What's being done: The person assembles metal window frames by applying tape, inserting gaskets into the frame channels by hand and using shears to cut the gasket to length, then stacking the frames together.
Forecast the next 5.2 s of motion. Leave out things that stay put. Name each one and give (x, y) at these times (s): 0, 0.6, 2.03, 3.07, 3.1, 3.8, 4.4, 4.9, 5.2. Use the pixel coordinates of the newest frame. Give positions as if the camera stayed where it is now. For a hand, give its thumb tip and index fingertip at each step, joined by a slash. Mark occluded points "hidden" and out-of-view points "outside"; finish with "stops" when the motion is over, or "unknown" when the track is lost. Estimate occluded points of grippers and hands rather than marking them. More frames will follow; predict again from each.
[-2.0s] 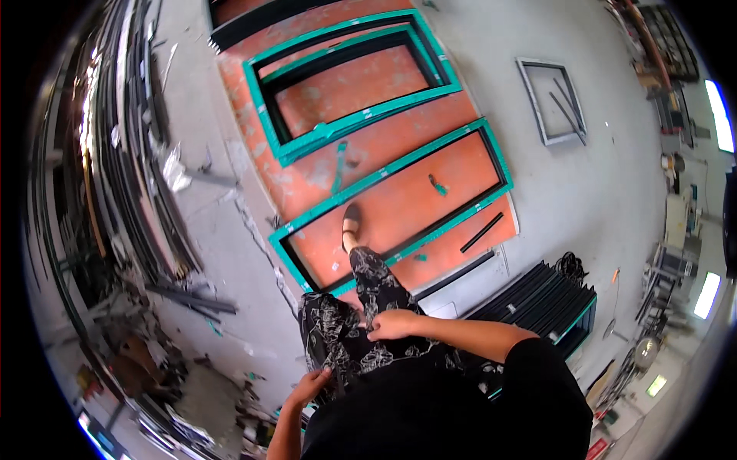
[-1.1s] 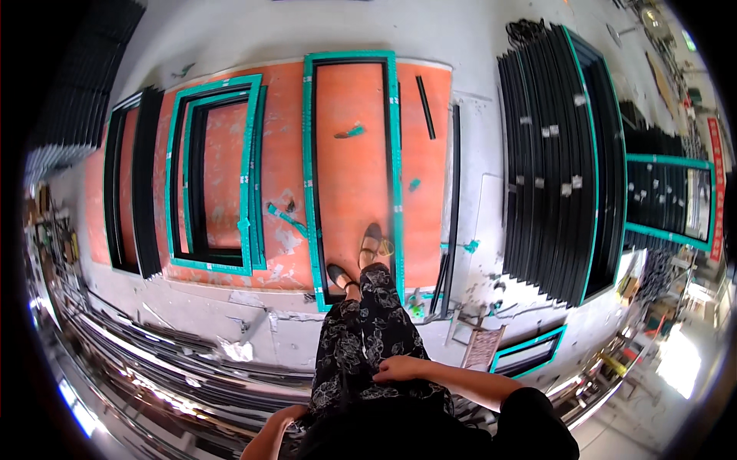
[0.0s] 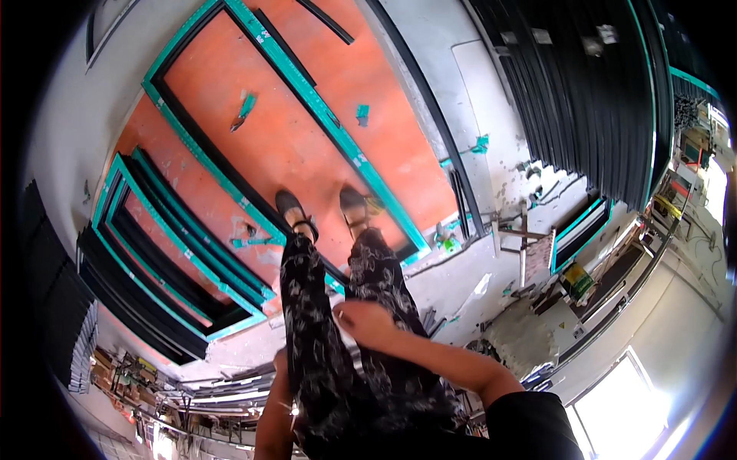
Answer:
long green-taped window frame: (328, 120) (323, 99) (314, 107) (317, 81) (316, 82) (324, 82) (323, 71) (333, 75) (339, 82)
short black strip: (288, 51) (288, 51) (286, 39) (184, 96) (186, 94) (192, 86) (201, 89) (199, 83) (200, 81)
left hand: (286, 344)/(288, 348) (221, 156)/(205, 166) (200, 144)/(189, 153) stops
right hand: (337, 318)/(340, 314) (328, 122)/(343, 107) (313, 38)/(324, 38) (196, 98)/(198, 94) (198, 97)/(199, 93) (203, 88)/(204, 85) (212, 87)/(213, 86) (205, 82)/(205, 79) (204, 82)/(206, 78)

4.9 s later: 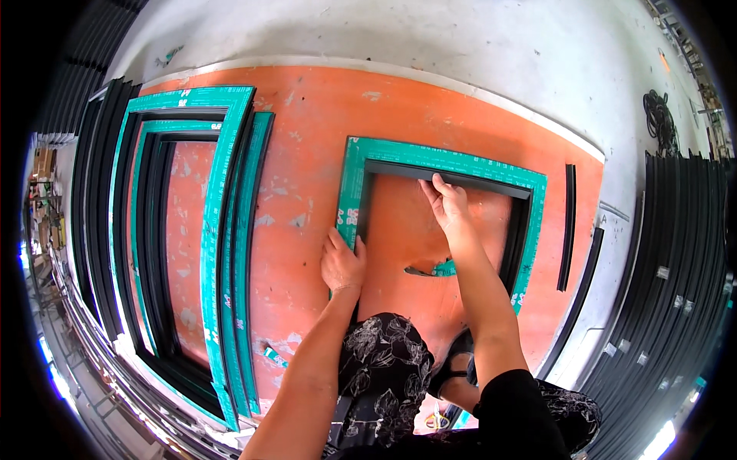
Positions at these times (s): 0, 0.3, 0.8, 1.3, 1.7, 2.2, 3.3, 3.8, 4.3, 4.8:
long green-taped window frame: (518, 299) (513, 308) (502, 334) (485, 369) (478, 366) (483, 363) (436, 352) stops
short black strip: (447, 179) (448, 178) (452, 178) (455, 178) (450, 177) (449, 178) (463, 178) stops
short black strip: hidden hidden hidden hidden hidden hidden (482, 442) (482, 442) (483, 446) outside
left hand: (357, 238)/(331, 228) (357, 239)/(331, 229) (356, 237)/(332, 228) (362, 237)/(337, 228) (354, 238)/(329, 228) (354, 239)/(328, 230) (401, 218)/(383, 201) (471, 215)/(457, 201) (578, 408)/(585, 396) outside/(427, 456)
right hand: (434, 176)/(435, 171) (433, 174)/(436, 170) (440, 163)/(438, 169) (516, 178)/(512, 183) (513, 175)/(510, 181) (480, 172)/(479, 177) outside (447, 443)/(448, 441) (479, 445)/(481, 444) outside

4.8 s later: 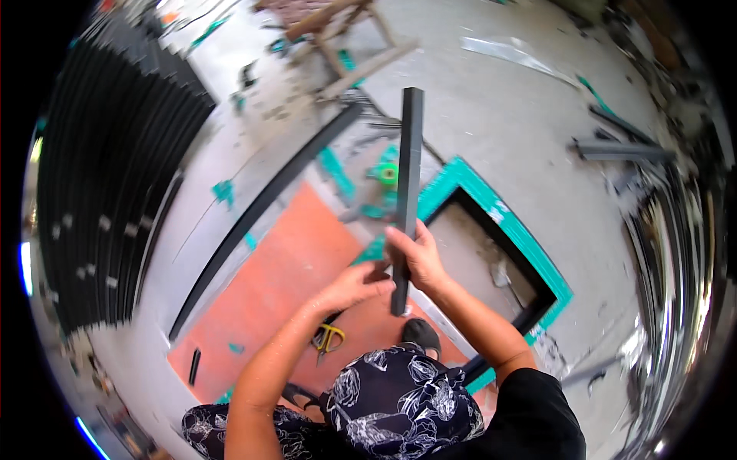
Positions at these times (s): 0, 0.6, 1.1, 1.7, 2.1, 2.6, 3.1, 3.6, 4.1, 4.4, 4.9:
long green-taped window frame: (371, 253) (371, 253) (371, 253) (313, 318) (302, 333) (302, 333) (302, 333) (302, 333) (302, 333) (302, 333) (356, 280)
short black strip: (195, 367) (195, 367) (195, 367) (195, 367) (195, 367) (195, 367) (195, 367) (193, 296) (212, 213) (400, 223) (504, 258)
short black strip: (407, 201) (490, 272) (502, 249) (506, 246) (513, 245) (492, 239) (342, 226) (303, 192) stops
left hand: (388, 286)/(390, 270) (426, 244)/(442, 213) (384, 233)/(374, 211) (372, 243)/(366, 227) (255, 248)/(253, 237) (231, 326)/(230, 321) (219, 348)/(215, 346) (192, 302)/(193, 294) (132, 170)/(166, 151) (272, 158)/(310, 207) (409, 214)/(396, 199)
right hand: (390, 230)/(389, 221) (499, 276)/(493, 272) (515, 258)/(508, 256) (520, 254)/(517, 250) (528, 254)/(525, 251) (524, 252)/(511, 242) (377, 200)/(373, 210) (303, 270)/(307, 271) (325, 234)/(290, 257) (479, 231)/(447, 227) (523, 282)/(518, 277)

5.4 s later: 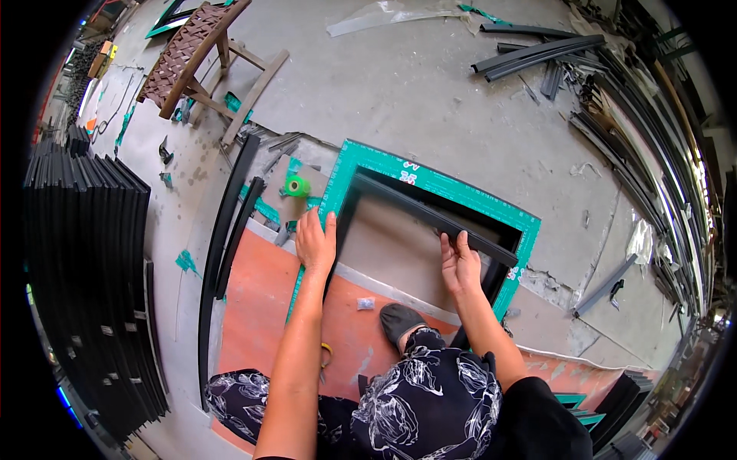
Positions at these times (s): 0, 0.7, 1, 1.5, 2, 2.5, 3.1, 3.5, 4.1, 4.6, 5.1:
long green-taped window frame: (294, 299) (295, 290) (296, 287) (298, 292) (305, 276) (311, 253) (305, 274) (300, 274) (301, 277) (307, 238) (313, 251)
left hand: (332, 217)/(315, 211) (326, 216)/(310, 211) (328, 215)/(313, 210) (351, 220)/(321, 198) (404, 196)/(436, 169) (398, 188)/(427, 165) (403, 193)/(411, 168) (405, 180)/(414, 155) (407, 182)/(419, 158) (418, 203)/(423, 159) (424, 206)/(426, 162)
right hand: (465, 233)/(457, 230) (455, 241)/(442, 240) (457, 237)/(444, 238) (470, 234)/(459, 236) (469, 229)/(458, 230) (473, 219)/(460, 220) (472, 220)/(461, 221) (473, 213)/(461, 216) (475, 214)/(460, 218) (475, 211)/(470, 219) (494, 214)/(487, 224)

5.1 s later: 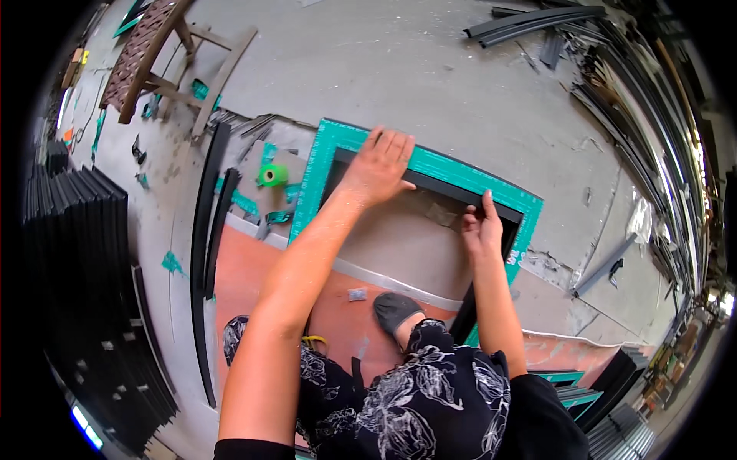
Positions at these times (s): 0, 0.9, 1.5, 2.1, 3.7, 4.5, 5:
long green-taped window frame: (297, 236) (303, 357) stops
long black strip: (197, 264) (197, 264) (197, 264) (201, 323) (301, 387) (316, 355) (331, 345)
long black strip: hidden hidden hidden (221, 291) (261, 280) stops
left hand: (411, 186)/(411, 138) (383, 182)/(380, 151) (292, 400)/(292, 399) (335, 420)/(344, 413) (297, 411)/(302, 401) (310, 413)/(309, 403) (301, 412)/(302, 401)
right hand: (488, 192)/(481, 202) (420, 220)/(422, 214) (229, 237)/(227, 235) (211, 248)/(202, 246) (324, 301)/(301, 296) (334, 294)/(331, 283) (366, 220)/(365, 220)

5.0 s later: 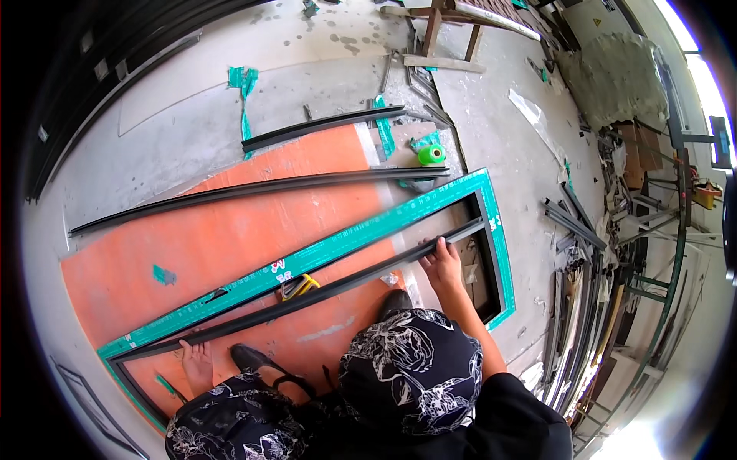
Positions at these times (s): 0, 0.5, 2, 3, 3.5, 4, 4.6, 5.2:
long black strip: (305, 300) (295, 283) (245, 312) (258, 304) stops
long black strip: (259, 187) (259, 187) (209, 187) (237, 184) stops
yellow-handled shears: (297, 287) (297, 287) (297, 287) (295, 302) (304, 305) (310, 329) (274, 217) (261, 225)
left hand: (177, 338)/(186, 328) (175, 338)/(186, 325) (175, 330)/(186, 327) (230, 297)/(225, 288) (221, 296)/(221, 294) (242, 290)/(231, 287) (226, 291)/(217, 287) (249, 286)/(240, 287)
right hand: (441, 237)/(436, 236) (437, 210)/(431, 210) (267, 200)/(262, 179) (323, 308)/(308, 299) (320, 307)/(302, 294) (325, 324)/(299, 314) (283, 237)/(274, 209) (270, 245)/(261, 215)

